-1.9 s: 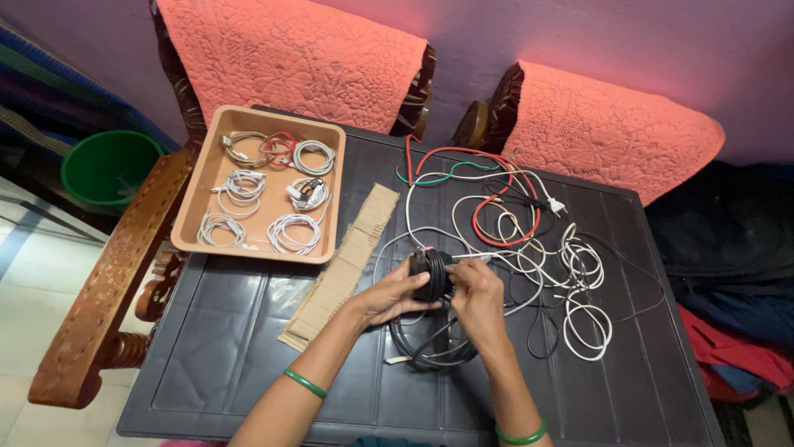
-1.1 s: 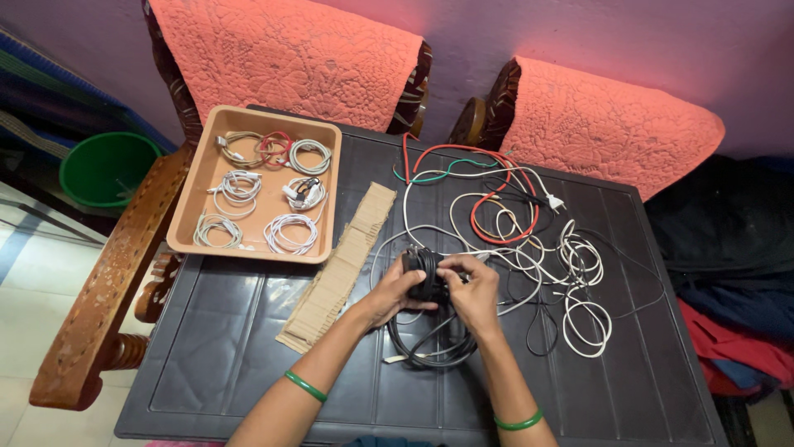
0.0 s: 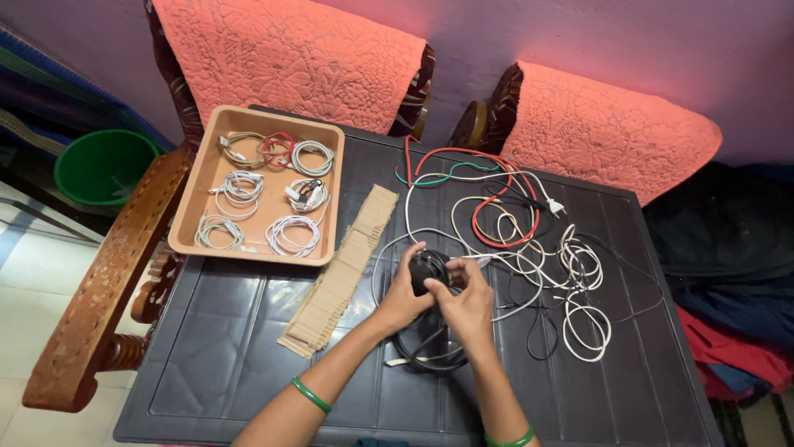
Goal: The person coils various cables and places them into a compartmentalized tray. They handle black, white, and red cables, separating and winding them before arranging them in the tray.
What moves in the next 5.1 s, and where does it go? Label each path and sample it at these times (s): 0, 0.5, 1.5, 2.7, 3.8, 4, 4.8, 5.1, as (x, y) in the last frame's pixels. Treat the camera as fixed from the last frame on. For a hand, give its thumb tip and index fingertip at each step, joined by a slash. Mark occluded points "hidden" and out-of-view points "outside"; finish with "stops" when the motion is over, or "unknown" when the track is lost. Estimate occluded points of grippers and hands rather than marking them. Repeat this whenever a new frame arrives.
small coiled red cable: (278, 150) (278, 150) (278, 150) (278, 150) (268, 134) (270, 137) (282, 112) (389, 157)
long cardboard strip: (341, 269) (341, 269) (341, 269) (366, 252) (316, 245) (315, 242) (314, 239) (322, 226)
left hand: (441, 293)/(422, 243) (440, 285)/(408, 234) (380, 294)/(360, 253) (388, 271)/(382, 233) (381, 248)/(378, 234) (384, 247)/(380, 233) (376, 252)/(380, 235) (373, 253)/(384, 224)
right hand: (432, 283)/(449, 270) (434, 280)/(432, 270) (472, 292)/(478, 283) (503, 308)/(506, 299) (279, 156)/(277, 154) (277, 155)/(276, 153) (279, 132)/(285, 127) (386, 183)/(392, 168)

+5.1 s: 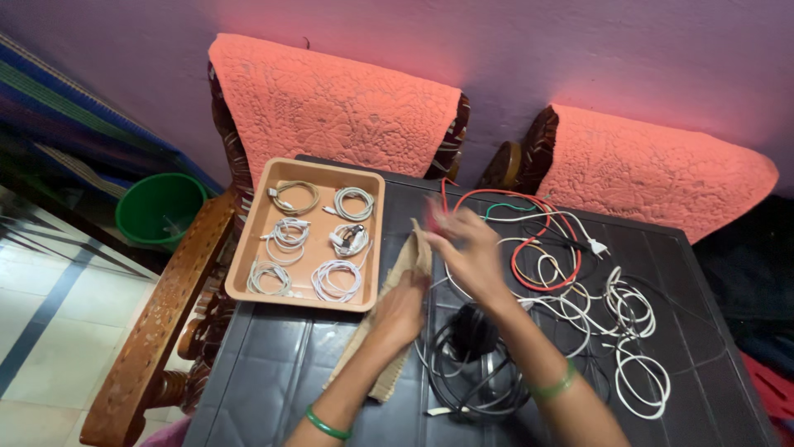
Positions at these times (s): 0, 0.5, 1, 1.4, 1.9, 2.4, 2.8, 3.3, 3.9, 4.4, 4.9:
small coiled red cable: (435, 216) (597, 347) (561, 346) (534, 351) (549, 350) stops
long cardboard strip: (385, 304) (321, 220) (315, 226) (313, 233) (314, 230) (313, 243) (315, 242) (310, 248) (324, 239) (325, 240) (330, 233)
left hand: (416, 308)/(427, 277) (327, 229)/(326, 172) (330, 236)/(328, 194) (328, 236)/(324, 196) (335, 237)/(323, 202) (322, 241)/(317, 206) (325, 243)/(301, 209) (307, 297)/(297, 288) (312, 303)/(305, 294) (312, 305)/(302, 285) (305, 304)/(296, 299)
right hand: (432, 241)/(437, 226) (588, 358)/(593, 358) (554, 355)/(562, 353) (538, 353)/(541, 348) (332, 197)/(312, 161) (321, 198)/(324, 197) (331, 199)/(328, 201) (326, 200)/(318, 198) (321, 289)/(309, 285) (321, 288)/(310, 278) (322, 270)/(317, 271)

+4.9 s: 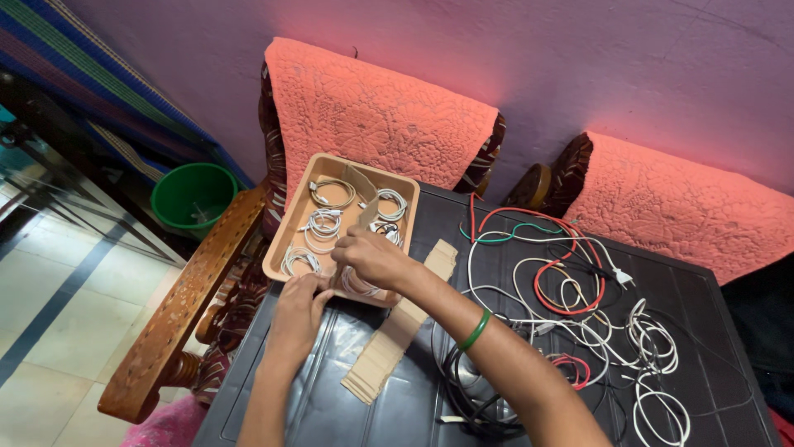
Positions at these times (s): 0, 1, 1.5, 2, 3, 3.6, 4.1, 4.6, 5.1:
long cardboard strip: (361, 226) (358, 224) (354, 219) (353, 218) (362, 185) (370, 291) (343, 277) (354, 240) (359, 246)
small cardboard scrap: hidden hidden hidden hidden hidden hidden (591, 335) (620, 412) (620, 412)
left hand: (330, 291)/(322, 286) (326, 249)/(324, 244) (377, 187)/(354, 182) (358, 175)/(348, 157) (378, 145)/(378, 125) (458, 306)/(456, 307) (402, 231)/(404, 228) (341, 152)/(327, 150) (334, 169)/(334, 166)
right hand: (349, 261)/(344, 262) (353, 266)/(349, 261) (349, 273)/(345, 265) (350, 270)/(346, 264) (418, 217)/(410, 201) (477, 315)/(471, 302) (615, 344)/(607, 336) (505, 349)/(522, 316) (381, 281)/(408, 235)

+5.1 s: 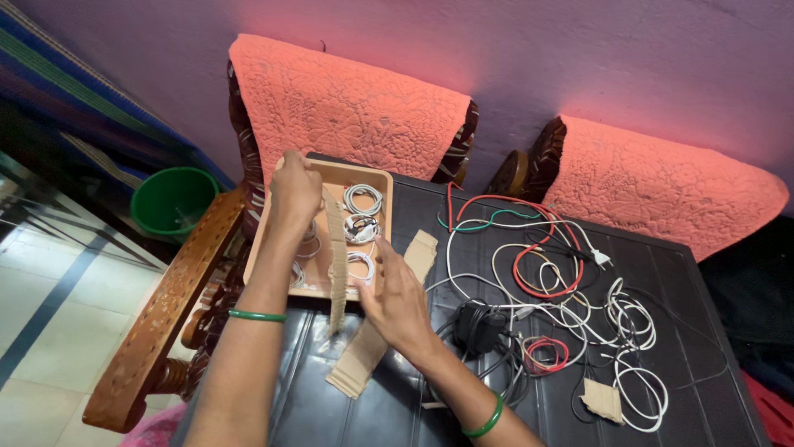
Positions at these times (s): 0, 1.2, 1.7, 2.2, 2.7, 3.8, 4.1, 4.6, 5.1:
long cardboard strip: (336, 248) (341, 236) (333, 232) (332, 234) (337, 231) (329, 234) (328, 233) (332, 233) (333, 228)
left hand: (306, 172)/(306, 168) (298, 190)/(292, 191) (343, 191)/(331, 184) (325, 180)/(324, 187) (329, 178)/(331, 182) (335, 207)/(327, 198) (332, 200)/(325, 196) (331, 199)/(324, 198) (346, 222)/(332, 224)
right hand: (357, 284)/(381, 236) (341, 257)/(347, 229) (336, 256)/(335, 232) (335, 264)/(340, 233) (336, 268)/(336, 241) (324, 275)/(335, 265) (323, 272)/(330, 263) (325, 263)/(335, 259) (342, 182)/(358, 196)

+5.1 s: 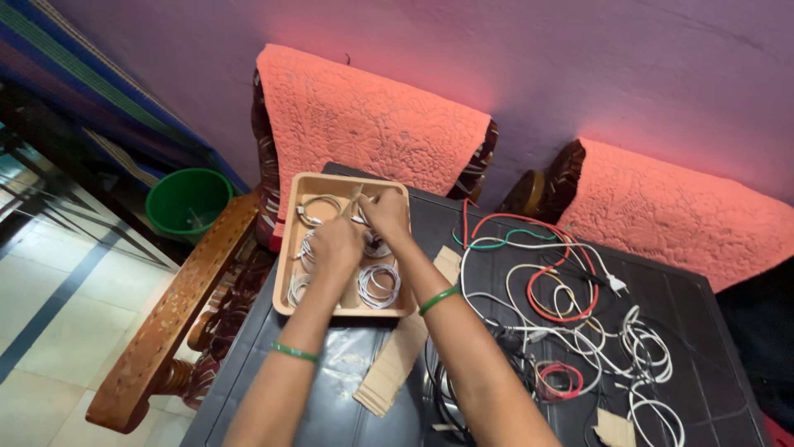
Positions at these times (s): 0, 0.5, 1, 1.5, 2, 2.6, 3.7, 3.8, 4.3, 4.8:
long cardboard strip: (349, 242) (349, 238) (352, 245) (360, 254) (361, 256) (359, 255) (358, 253) (359, 253) (369, 261) (369, 261)
small cardboard scrap: (614, 428) (614, 428) (614, 428) (614, 428) (614, 428) (614, 428) (614, 428) (614, 428) (614, 428) (606, 409)
left hand: (363, 237)/(348, 239) (358, 255)/(352, 257) (362, 272)/(361, 277) (379, 302)/(364, 298) (376, 301)/(364, 302) (374, 300)/(368, 306) (385, 297)/(359, 294) (385, 293)/(361, 293) (425, 335)/(407, 335) (446, 406)/(435, 408)
right hand: (360, 196)/(375, 211) (357, 197)/(361, 195) (354, 200)/(357, 198) (353, 202)/(357, 202) (355, 201)/(357, 201) (350, 195)/(352, 198) (345, 189)/(367, 198) (350, 181)/(373, 195) (500, 237)/(511, 244) (593, 416)/(591, 419)

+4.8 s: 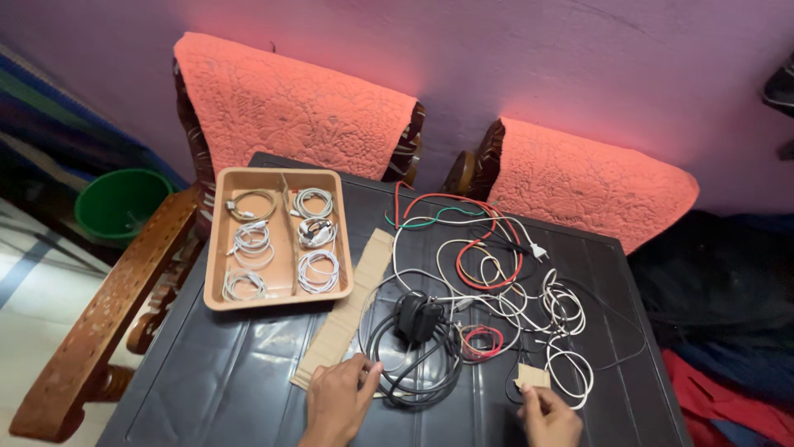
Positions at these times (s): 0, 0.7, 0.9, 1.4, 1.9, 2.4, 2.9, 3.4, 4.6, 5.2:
long cardboard strip: (346, 309) (346, 309) (376, 305) (378, 310) (366, 324) (332, 380) (390, 416) outside (351, 370) (205, 345)
small cardboard scrap: (533, 379) (557, 406) stops
left hand: (380, 367)/(371, 370) (374, 370)/(356, 339) (359, 364)/(352, 337) (361, 373)/(343, 329) (333, 380)/(322, 336) (278, 442)/(287, 403) outside/(336, 395) (419, 437)/(410, 432) (336, 373)/(338, 354) (253, 325)/(268, 300)
right hand: (526, 388)/(525, 391) (484, 398)/(487, 393) (490, 400)/(492, 395) (506, 399)/(509, 396) (494, 364)/(499, 356) (452, 327)/(453, 313) (456, 361)/(450, 354) (431, 436)/(433, 427) outside/(427, 417) (514, 393)/(518, 377)

